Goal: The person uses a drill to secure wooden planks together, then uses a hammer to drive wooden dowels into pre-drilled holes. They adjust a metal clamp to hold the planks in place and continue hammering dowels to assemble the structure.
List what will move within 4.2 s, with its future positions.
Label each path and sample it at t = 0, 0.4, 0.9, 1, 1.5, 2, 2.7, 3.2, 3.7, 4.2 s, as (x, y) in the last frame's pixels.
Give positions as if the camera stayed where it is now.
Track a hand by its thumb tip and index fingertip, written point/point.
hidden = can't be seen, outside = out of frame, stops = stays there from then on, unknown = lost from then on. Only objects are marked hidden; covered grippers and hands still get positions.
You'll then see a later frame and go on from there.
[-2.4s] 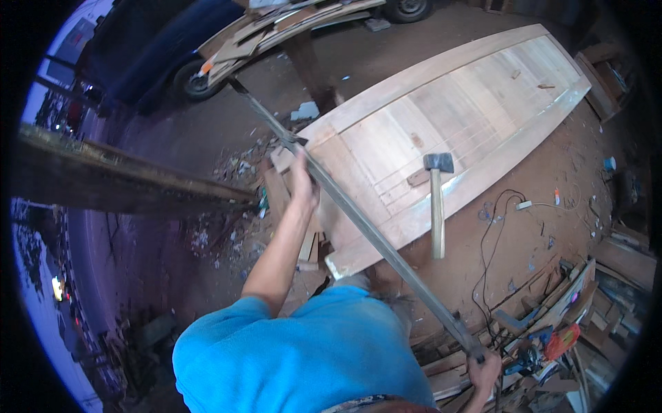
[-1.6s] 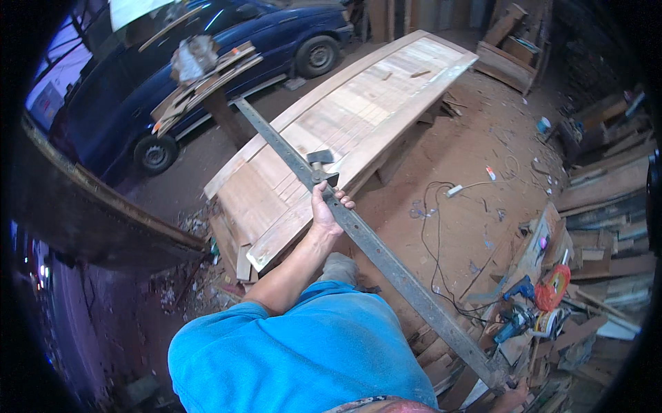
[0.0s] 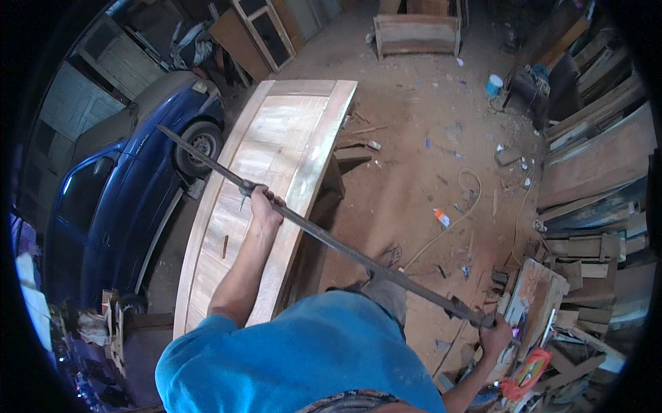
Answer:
long metal bar clamp: (326, 237) (326, 162) (314, 128) (309, 123) (302, 123) (298, 127) stops
wooden panel door: (259, 201) (259, 201) (259, 201) (259, 201) (259, 201) (259, 201) (274, 190) (272, 190) (262, 195) (266, 192)
left hand: (267, 185)/(267, 190) (276, 136)/(277, 140) (272, 114)/(273, 116) (265, 113)/(266, 113) (266, 121)/(269, 121) (251, 113)/(244, 119) (251, 100)/(248, 117) (251, 101)/(244, 120) stops
right hand: (485, 318)/(492, 323) (476, 231)/(484, 234) (413, 164)/(423, 167) (399, 153)/(410, 156) (385, 136)/(397, 138) (389, 153)/(396, 153) (340, 119)/(347, 134) stops

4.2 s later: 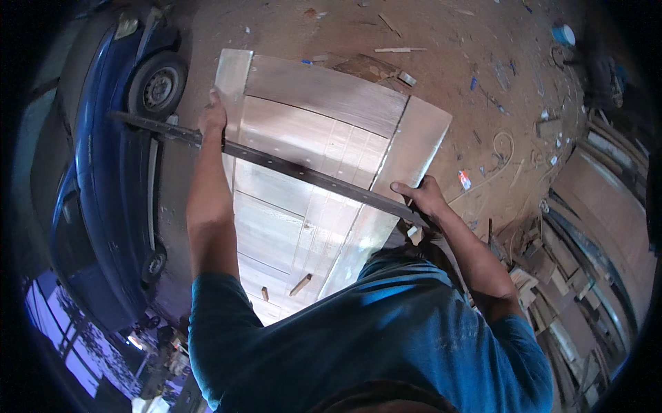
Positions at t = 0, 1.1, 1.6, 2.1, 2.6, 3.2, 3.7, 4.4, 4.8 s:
long metal bar clamp: (305, 173) (321, 177) (289, 163) (298, 146) (313, 106) (330, 124) (318, 113) (347, 124) (344, 129)
left hand: (213, 92)/(212, 111) (199, 137)/(189, 148) (201, 134)/(213, 131) (198, 117)/(215, 115) (205, 83)/(221, 80) (197, 99)/(211, 96) (224, 104)/(225, 103) (219, 97)/(215, 102) (245, 125)/(226, 123)
right hand: (393, 187)/(402, 189) (432, 232)/(444, 206) (437, 227)/(439, 217) (445, 219)/(447, 209) (460, 189)/(462, 180) (454, 188)/(458, 178) (453, 186)/(459, 171) (392, 187)/(403, 170) (463, 201)/(474, 192)

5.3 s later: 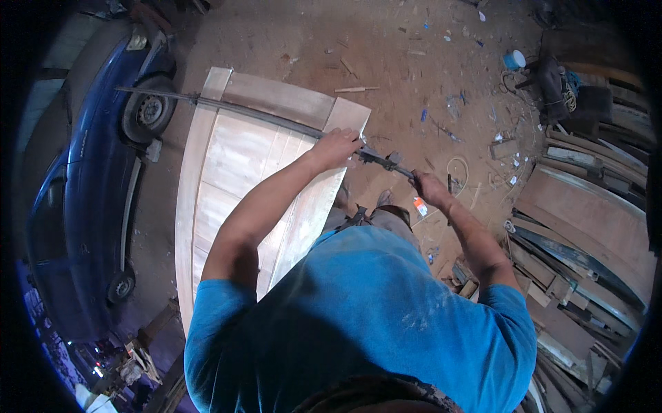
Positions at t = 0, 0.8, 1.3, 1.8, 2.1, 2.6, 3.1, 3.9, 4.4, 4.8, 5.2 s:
long metal bar clamp: (290, 124) (280, 118) (296, 124) (284, 121) (285, 121) (286, 126) (267, 120) (262, 100) (256, 104) (251, 116) (243, 114)
short wooden strip: (219, 298) (219, 298) (219, 298) (219, 298) (219, 298) (219, 298) (219, 298) (219, 298) (221, 296) (206, 281) (198, 211)
left hand: (352, 165)/(360, 146) (360, 162)/(368, 141) (358, 164)/(364, 142) (358, 163)/(365, 142) (358, 162)/(368, 140) (355, 158)/(360, 145) (331, 146)/(329, 136) (294, 306)/(293, 305) (229, 299)/(221, 300) (215, 283)/(215, 283) (200, 218)/(200, 216)
right hand: (410, 182)/(415, 180) (420, 182)/(419, 174) (417, 180)/(415, 179) (414, 182)/(416, 174) (413, 179)/(415, 170) (407, 182)/(411, 173) (399, 167)/(401, 163) (395, 153)/(399, 146) (401, 161)/(414, 139) (335, 150)/(341, 126) (274, 114)/(276, 100)

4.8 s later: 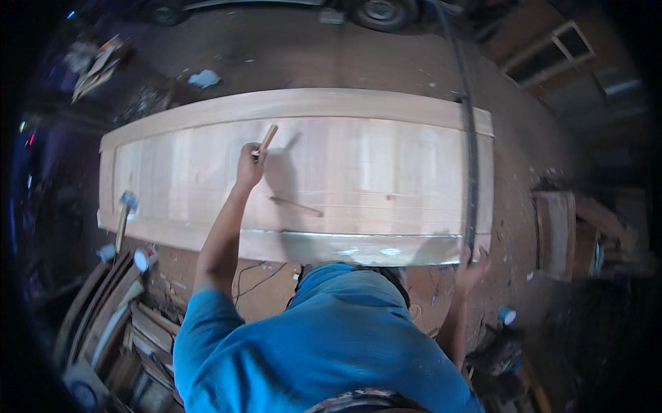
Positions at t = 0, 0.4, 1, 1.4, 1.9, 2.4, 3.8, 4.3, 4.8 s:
long metal bar clamp: (473, 170) (472, 162) (471, 141) (469, 140) (468, 141) (468, 145) stops
short wooden strip: (267, 139) (387, 124) (449, 97) (458, 99) (460, 99) (461, 98) hidden hidden hidden
left hand: (265, 150)/(261, 148) (365, 128)/(360, 123) (428, 103)/(425, 101) (445, 104)/(439, 104) (449, 104)/(441, 105) (449, 106)/(441, 104) (457, 109)/(448, 106) stops
right hand: (468, 251)/(483, 249) (472, 185)/(479, 183) (466, 181)/(471, 179) (467, 180)/(470, 182) (467, 182)/(470, 182) (468, 184)/(470, 185) (472, 188)/(475, 195) (470, 183)/(473, 188) (472, 183)/(474, 188)

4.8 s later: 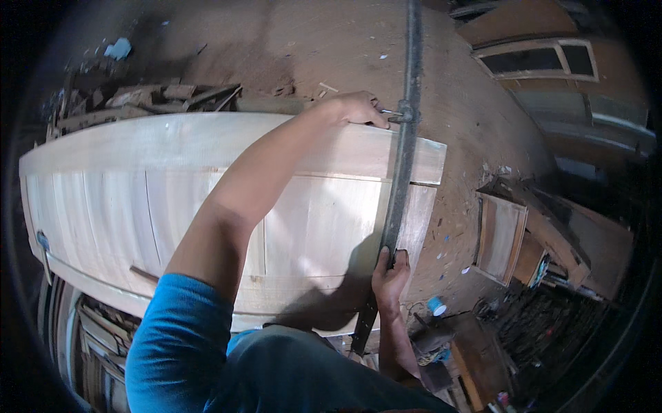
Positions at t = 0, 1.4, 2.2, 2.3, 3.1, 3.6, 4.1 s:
long metal bar clamp: (396, 204) (408, 219) (375, 267) (375, 267) (375, 267) (377, 280) (373, 279)
longer wooden strip: (146, 276) (155, 284) (259, 321) (259, 320) (301, 344) (311, 323) (300, 316)
left hand: (386, 128)/(380, 115) (156, 274)/(153, 262) (221, 345)/(223, 321) (220, 343)/(222, 320) (228, 346)/(232, 321) (347, 339)/(373, 337) (349, 325)/(365, 318)
right hand: (386, 251)/(388, 256) (390, 260)/(402, 256) (258, 322)/(265, 310) (257, 322)/(266, 308) (299, 342)/(306, 332) (297, 327)/(308, 317) (332, 360)/(333, 352)

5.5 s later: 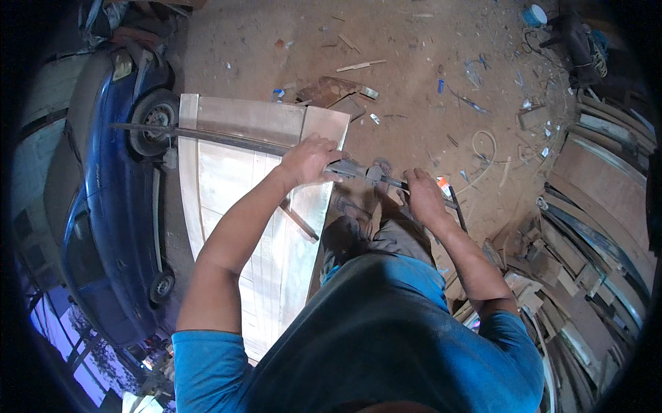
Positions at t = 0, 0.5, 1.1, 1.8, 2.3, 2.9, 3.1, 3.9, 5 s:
long metal bar clamp: (264, 147) (274, 147) (290, 131) (241, 156) stops
wooden-handled mallet: (276, 365) (276, 365) (276, 365) (276, 365) (276, 365) (276, 365) (276, 365) (278, 341) (405, 289)
left hand: (337, 179)/(344, 155) (336, 174)/(343, 150) (327, 152)/(337, 130) (352, 273)/(351, 267) (361, 313)/(359, 303) (312, 355)/(311, 348) (288, 359)/(284, 354) (289, 354)/(282, 346) (196, 167)/(181, 168)
right hand: (404, 187)/(408, 178) (359, 235)/(365, 224) (406, 297)/(405, 301) (408, 313)/(409, 312) (374, 334)/(374, 334) (376, 328)/(377, 325) (358, 327)/(361, 325) (293, 349)/(293, 337) (402, 269)/(398, 270)

